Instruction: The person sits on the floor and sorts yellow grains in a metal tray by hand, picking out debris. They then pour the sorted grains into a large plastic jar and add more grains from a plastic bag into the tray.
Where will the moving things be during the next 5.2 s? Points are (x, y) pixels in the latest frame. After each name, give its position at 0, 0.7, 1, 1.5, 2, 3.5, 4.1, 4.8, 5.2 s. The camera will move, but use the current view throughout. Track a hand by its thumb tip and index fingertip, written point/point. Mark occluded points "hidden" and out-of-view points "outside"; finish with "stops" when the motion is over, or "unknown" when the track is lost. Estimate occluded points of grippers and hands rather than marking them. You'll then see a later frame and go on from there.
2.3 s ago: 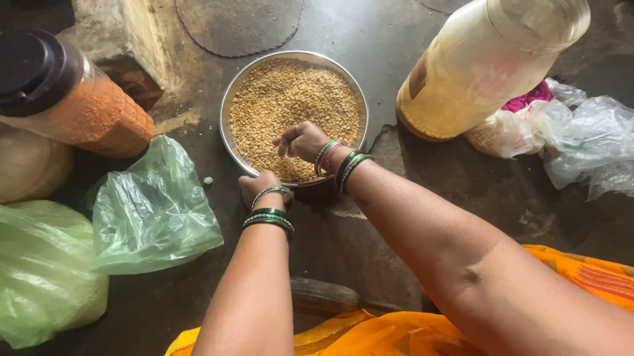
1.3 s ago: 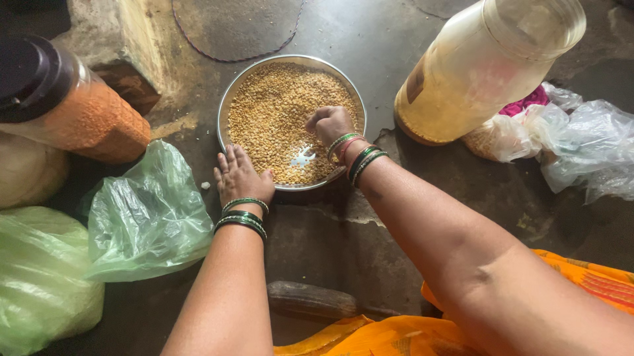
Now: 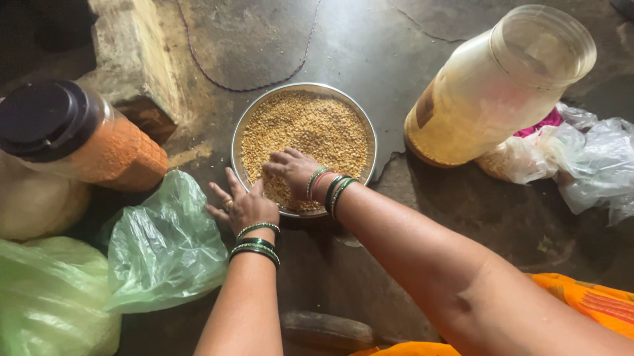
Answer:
round steel tray of yellow grains: (304, 148) (302, 156) (304, 158) (306, 166) (308, 171) (286, 175) (286, 168) stops
large translucent plastic jar: (490, 91) (490, 91) (490, 91) (490, 91) (490, 91) (406, 88) (414, 81) stops
left hand: (259, 197)/(262, 179) (258, 186)/(229, 165) (259, 189)/(229, 172) (252, 199)/(232, 182) (274, 183)/(253, 162) (252, 200)/(220, 191) (266, 171)/(238, 169) (290, 154)/(270, 146) (265, 147)/(285, 141)
right hand: (297, 201)/(264, 167) (356, 139)/(352, 119) (371, 141)/(369, 128) (371, 155)/(371, 141) (414, 40)/outside (374, 45)/(367, 10) (291, 120)/(293, 109) (297, 150)/(300, 138) (302, 142)/(291, 143)

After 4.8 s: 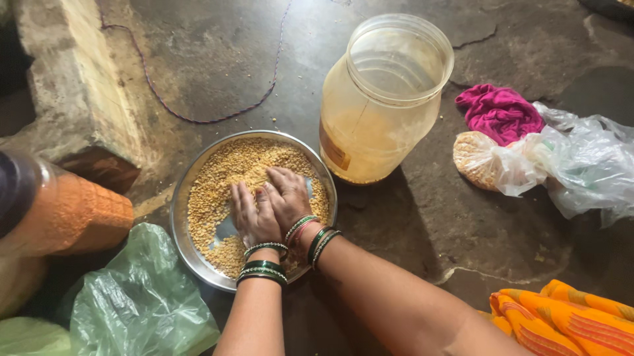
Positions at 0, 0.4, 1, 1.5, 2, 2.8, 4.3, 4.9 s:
left hand: (261, 191)/(240, 182) (231, 191)/(254, 179) (217, 170)/(249, 157) (251, 5)/(299, 8) (332, 4)/(363, 8) (339, 14)/(360, 24) (244, 213)/(213, 194) (253, 189)/(237, 176)
right hand: (268, 185)/(270, 171) (272, 176)/(260, 178) (274, 156)/(260, 155) (336, 21)/(308, 10) (391, 28)/(371, 10) (398, 24)/(393, 24) (256, 220)/(247, 198) (259, 181)/(256, 169)

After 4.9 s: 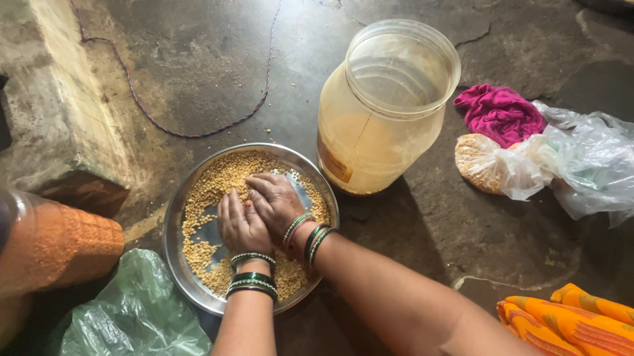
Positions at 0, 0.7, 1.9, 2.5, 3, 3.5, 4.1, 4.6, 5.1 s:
left hand: (248, 201)/(230, 188) (214, 198)/(245, 183) outside (340, 31)/(357, 43) outside (221, 181)/(238, 183) (237, 212)/(208, 197) (241, 199)/(226, 173) (251, 225)/(243, 206)
right hand: (254, 193)/(251, 181) (266, 181)/(253, 180) (398, 1)/outside (393, 31)/(380, 40) outside/(360, 16) (249, 170)/(239, 183) (265, 188)/(270, 161) (251, 183)/(245, 163) (260, 217)/(250, 208)

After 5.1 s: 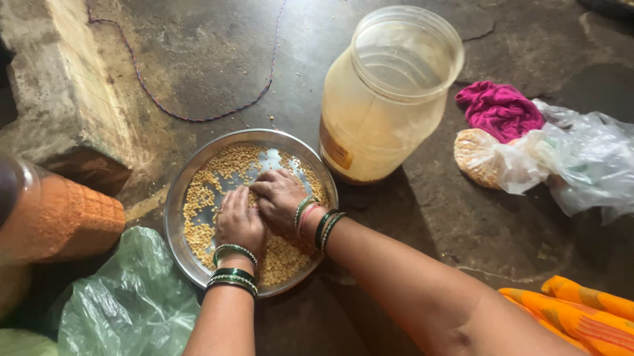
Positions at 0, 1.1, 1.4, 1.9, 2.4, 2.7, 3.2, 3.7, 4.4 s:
left hand: (252, 207)/(244, 188) (230, 192)/(255, 181) (221, 192)/(249, 179) (209, 148)/(242, 133) outside outside (355, 6)/(355, 11) outside (217, 139)/(237, 138)
right hand: (261, 198)/(251, 189) (272, 179)/(262, 177) (271, 178)/(262, 177) (266, 135)/(252, 135) outside outside (396, 2)/outside (405, 3)/outside (241, 151)/(238, 153)

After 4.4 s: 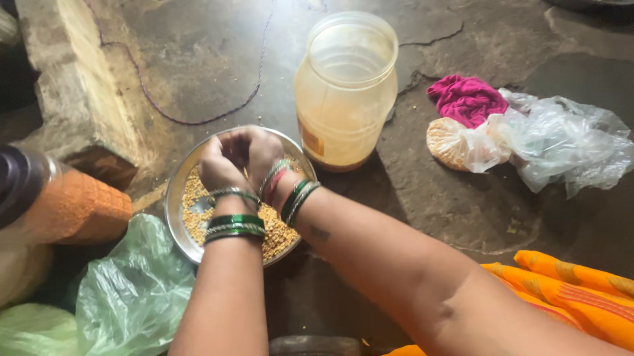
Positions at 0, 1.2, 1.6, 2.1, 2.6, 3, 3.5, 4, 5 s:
left hand: (213, 135)/(230, 134) (230, 203)/(251, 189) (212, 175)/(237, 162) (213, 24)/(254, 18) (303, 8)/(326, 8) (325, 17)/(340, 24) outside (220, 206)/(180, 202) (190, 243)/(169, 244)
right hand: (232, 144)/(231, 147) (268, 188)/(257, 188) (264, 154)/(255, 157) (296, 20)/(271, 15) (363, 3)/outside (351, 24)/(347, 30) outside (282, 179)/(283, 163) (309, 180)/(315, 173)

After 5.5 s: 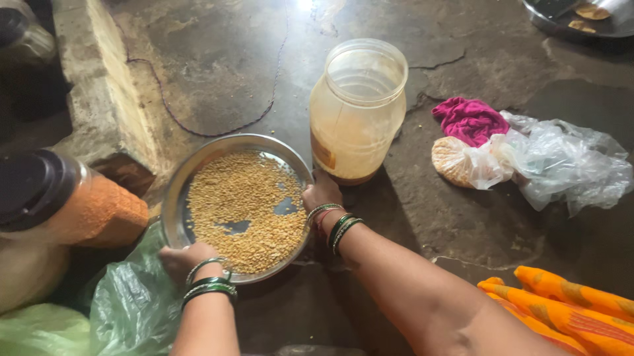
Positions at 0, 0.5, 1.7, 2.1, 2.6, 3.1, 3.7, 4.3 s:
round steel tray of yellow grains: (239, 208) (245, 217) (251, 210) stops
left hand: (185, 249)/(168, 250) (204, 240)/(178, 231) (246, 196)/(219, 188) (246, 182)/(253, 173) (219, 183)/(248, 167) (258, 30)/(301, 24) (342, 42)/(356, 48) (237, 43)/(269, 44)
right hand: (308, 184)/(312, 175) (295, 200)/(283, 191) (267, 180)/(276, 161) (258, 182)/(253, 174) (270, 167)/(259, 165) (336, 23)/(306, 19) (373, 46)/(352, 55) (312, 55)/(302, 56)

